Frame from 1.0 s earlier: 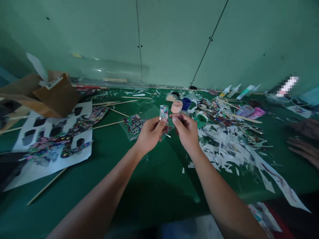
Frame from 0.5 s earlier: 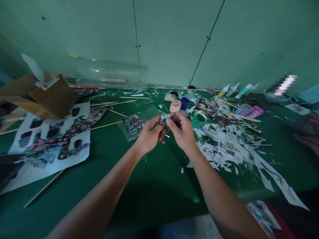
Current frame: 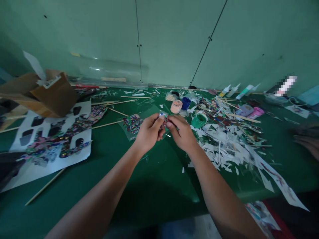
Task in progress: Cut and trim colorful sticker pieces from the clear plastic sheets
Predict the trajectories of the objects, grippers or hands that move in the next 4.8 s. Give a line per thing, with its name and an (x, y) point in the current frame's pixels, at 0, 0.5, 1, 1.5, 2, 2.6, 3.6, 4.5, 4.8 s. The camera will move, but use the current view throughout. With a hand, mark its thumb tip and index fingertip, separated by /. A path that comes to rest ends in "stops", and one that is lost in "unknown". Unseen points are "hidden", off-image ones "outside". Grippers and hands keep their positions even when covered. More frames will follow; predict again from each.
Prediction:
small colorful sticker strip: (163, 120) (164, 119) (164, 119) (166, 121) (165, 119) (165, 119) (163, 121) (157, 119) (157, 120)
left hand: (164, 117)/(164, 125) (164, 118)/(164, 126) (164, 118)/(164, 126) (166, 120)/(164, 129) (165, 119)/(165, 128) (166, 119)/(164, 129) (163, 113)/(159, 122) (167, 119)/(165, 127) (168, 120)/(165, 129)
right hand: (167, 123)/(164, 122) (169, 122)/(162, 116) (169, 122)/(162, 115) (170, 125)/(161, 118) (170, 123)/(162, 117) (170, 123)/(162, 115) (173, 117)/(177, 126) (172, 122)/(170, 128) (171, 123)/(172, 130)

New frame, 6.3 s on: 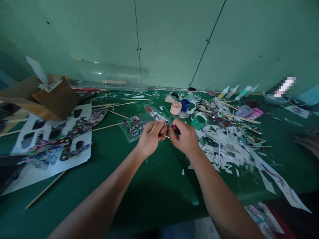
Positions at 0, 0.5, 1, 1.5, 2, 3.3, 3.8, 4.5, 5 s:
small colorful sticker strip: (157, 116) (161, 117) (161, 120) (161, 119) (164, 121) (167, 123) (167, 124) (168, 127) (170, 127)
small thin cutting blade: (175, 131) (173, 128) (173, 127) (173, 127) (172, 126) (178, 123) (173, 127) hidden hidden
left hand: (167, 118)/(161, 134) (169, 120)/(167, 136) (170, 122)/(169, 137) (170, 125)/(164, 137) (173, 130)/(162, 141) (170, 123)/(168, 131) (167, 123)/(167, 130) (170, 124)/(164, 135) (169, 120)/(169, 132)
right hand: (171, 129)/(174, 133) (171, 125)/(172, 130) (175, 124)/(174, 131) (173, 126)/(174, 132) (171, 125)/(174, 131) (173, 122)/(169, 122) (173, 128)/(166, 125) (169, 128)/(166, 129) (171, 126)/(169, 128)

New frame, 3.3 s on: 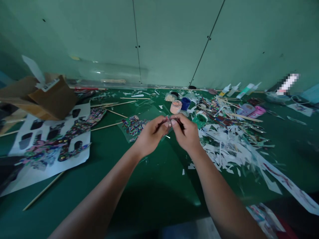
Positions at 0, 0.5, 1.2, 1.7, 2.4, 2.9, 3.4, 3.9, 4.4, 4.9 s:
small colorful sticker strip: (166, 123) (167, 124) (168, 126) (169, 127) (167, 137) (166, 133) (165, 136) (162, 139) stops
small thin cutting blade: (178, 122) (173, 126) hidden hidden hidden (177, 116) (171, 122) (171, 125) hidden hidden
right hand: (173, 121)/(169, 121) (172, 127)/(165, 125) (169, 128)/(166, 129) (170, 125)/(168, 128) (170, 125)/(169, 129) (177, 118)/(173, 122) (173, 119)/(174, 131) (172, 122)/(172, 136) (173, 125)/(177, 140) (173, 126)/(181, 141)

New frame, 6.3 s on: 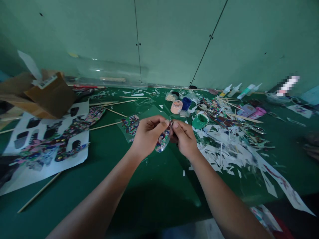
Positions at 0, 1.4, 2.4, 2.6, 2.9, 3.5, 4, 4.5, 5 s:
small colorful sticker strip: (164, 138) (163, 139) (162, 136) (163, 133) (168, 122) (164, 119) (164, 120) (165, 120) (166, 122)
small thin cutting blade: hidden hidden hidden (172, 120) (173, 122) (174, 126) (171, 125) (172, 122) (174, 120)
right hand: (173, 122)/(173, 137) (172, 124)/(172, 139) (170, 127)/(171, 138) (171, 124)/(171, 133) (174, 123)/(174, 129) (172, 125)/(169, 127) stops

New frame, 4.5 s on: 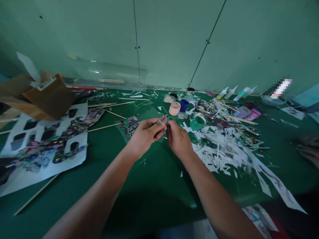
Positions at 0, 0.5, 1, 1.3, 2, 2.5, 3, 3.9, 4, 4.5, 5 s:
small colorful sticker strip: (163, 121) (164, 124) (161, 123) (162, 126) (160, 133) (160, 135) stops
left hand: (166, 122)/(164, 132) (168, 124)/(166, 134) (164, 122)/(164, 127) (167, 124)/(166, 125) (165, 119)/(162, 129) (166, 120)/(161, 131) (167, 120)/(164, 132) stops
right hand: (168, 128)/(164, 128) (168, 129)/(165, 130) (171, 119)/(170, 126) (168, 122)/(167, 123) (169, 122)/(168, 129) (168, 122)/(168, 131) (170, 122)/(167, 134) (168, 124)/(167, 135) (168, 124)/(167, 134) (169, 125)/(168, 137) (168, 127)/(169, 139)

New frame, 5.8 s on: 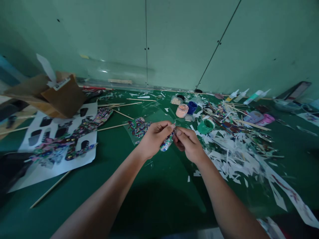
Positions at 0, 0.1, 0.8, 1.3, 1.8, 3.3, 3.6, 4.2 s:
small colorful sticker strip: (168, 140) (168, 140) (169, 140) (169, 139) (168, 138) (165, 125) (181, 115) (165, 133)
clear plastic sheet of colorful stickers: (142, 128) (142, 128) (142, 128) (142, 128) (142, 128) (142, 128) (142, 128) (142, 107)
left hand: (176, 125)/(171, 136) (175, 124)/(170, 136) (175, 124)/(168, 136) (174, 123)/(167, 136) (173, 122)/(166, 134) (163, 117)/(162, 122) (148, 119)/(139, 110) (129, 106)/(122, 108)
right hand: (176, 130)/(177, 143) (176, 131)/(177, 144) (176, 129)/(176, 141) (175, 132)/(176, 145) (173, 135)/(177, 147) (178, 124)/(175, 127) (182, 121)/(183, 131) (170, 137)/(172, 146)

